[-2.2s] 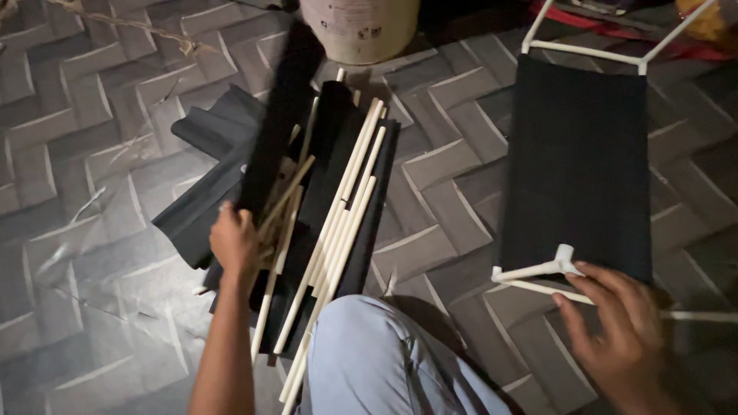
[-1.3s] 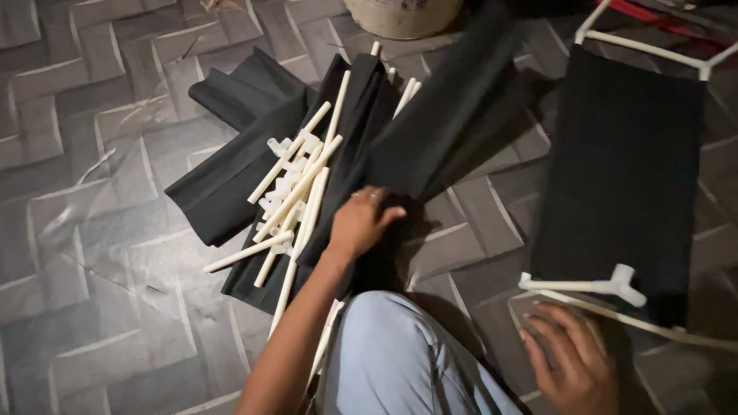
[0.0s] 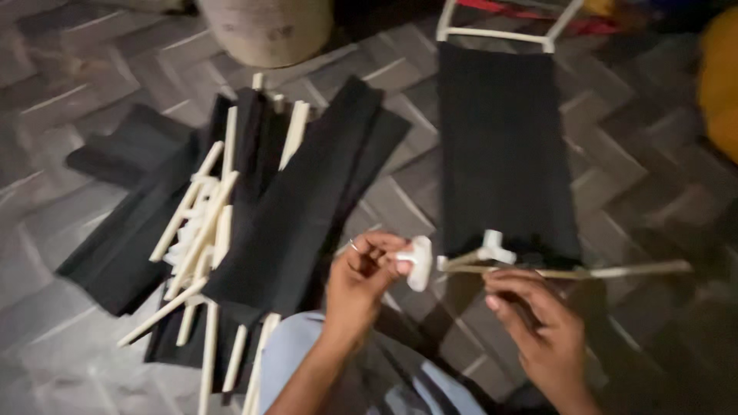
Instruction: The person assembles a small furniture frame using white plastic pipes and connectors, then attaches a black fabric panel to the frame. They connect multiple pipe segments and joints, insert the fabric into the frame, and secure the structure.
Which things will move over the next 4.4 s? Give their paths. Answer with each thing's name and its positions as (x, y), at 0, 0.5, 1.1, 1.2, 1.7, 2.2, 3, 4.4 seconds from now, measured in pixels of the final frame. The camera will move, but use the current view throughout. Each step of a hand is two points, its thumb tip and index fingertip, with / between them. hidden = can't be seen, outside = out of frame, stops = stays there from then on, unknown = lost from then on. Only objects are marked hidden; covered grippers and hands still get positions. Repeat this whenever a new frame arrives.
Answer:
white plastic corner connector: (417, 262) (700, 283) (661, 279) (638, 281) (595, 289) (639, 275) (604, 283) (620, 287)
left hand: (406, 263)/(398, 242) (478, 277)/(461, 247) (469, 265)/(461, 234) (461, 261)/(445, 229) (435, 254)/(428, 231) (424, 246)/(399, 213) (394, 247)/(384, 257) (439, 303)/(426, 302)
right hand: (495, 297)/(493, 283) (683, 296)/(681, 275) (647, 282)/(639, 266) (626, 288)/(619, 285) (579, 293)/(572, 284) (636, 266)/(616, 260) (590, 292)/(587, 278) (625, 294)/(618, 274)

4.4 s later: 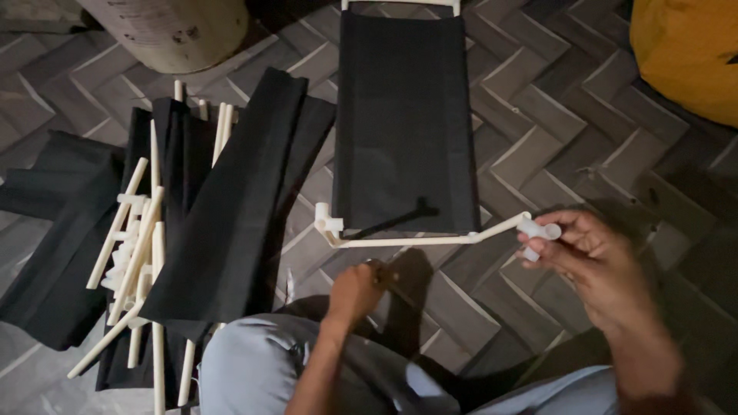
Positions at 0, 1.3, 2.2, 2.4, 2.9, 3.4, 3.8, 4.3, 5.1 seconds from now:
white plastic corner connector: (537, 235) (435, 252) stops
white pipe frame with black fabric panel: (405, 122) (412, 128) (410, 126) (410, 124) (412, 124) (418, 127) (425, 127) stops
left hand: (389, 276)/(379, 277) (347, 192)/(341, 196) (341, 206)/(329, 217) (341, 223)/(336, 225) (346, 220)/(332, 222) (345, 221)/(345, 215) (341, 219)/(348, 219) (348, 219)/(351, 219) (348, 213)/(354, 221)
right hand: (542, 242)/(537, 223) (370, 229)/(367, 218) (355, 212)/(378, 197) (356, 214)/(378, 201) (354, 209)/(377, 194) (357, 211)/(382, 193) (359, 209)/(384, 194) (359, 209)/(376, 195) (361, 203)/(355, 203)

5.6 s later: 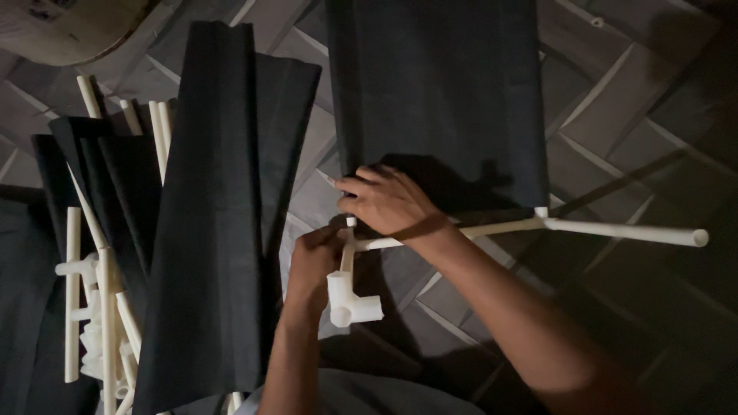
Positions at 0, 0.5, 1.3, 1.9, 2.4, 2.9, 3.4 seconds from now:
white pipe frame with black fabric panel: (436, 99) (440, 102) (444, 102) (449, 107) (452, 108) (448, 108) (457, 110)
left hand: (340, 236)/(351, 225) (344, 228)/(352, 222) (352, 226)/(357, 216) (349, 223)/(356, 219) (345, 219)/(358, 217) (353, 223)/(364, 220) (335, 229)/(357, 222)
right hand: (357, 207)/(350, 206) (357, 203)/(349, 200) (362, 211)/(350, 201) (355, 203)/(349, 205) (364, 192)/(364, 187) (363, 210)/(356, 206) (373, 215)/(364, 210)

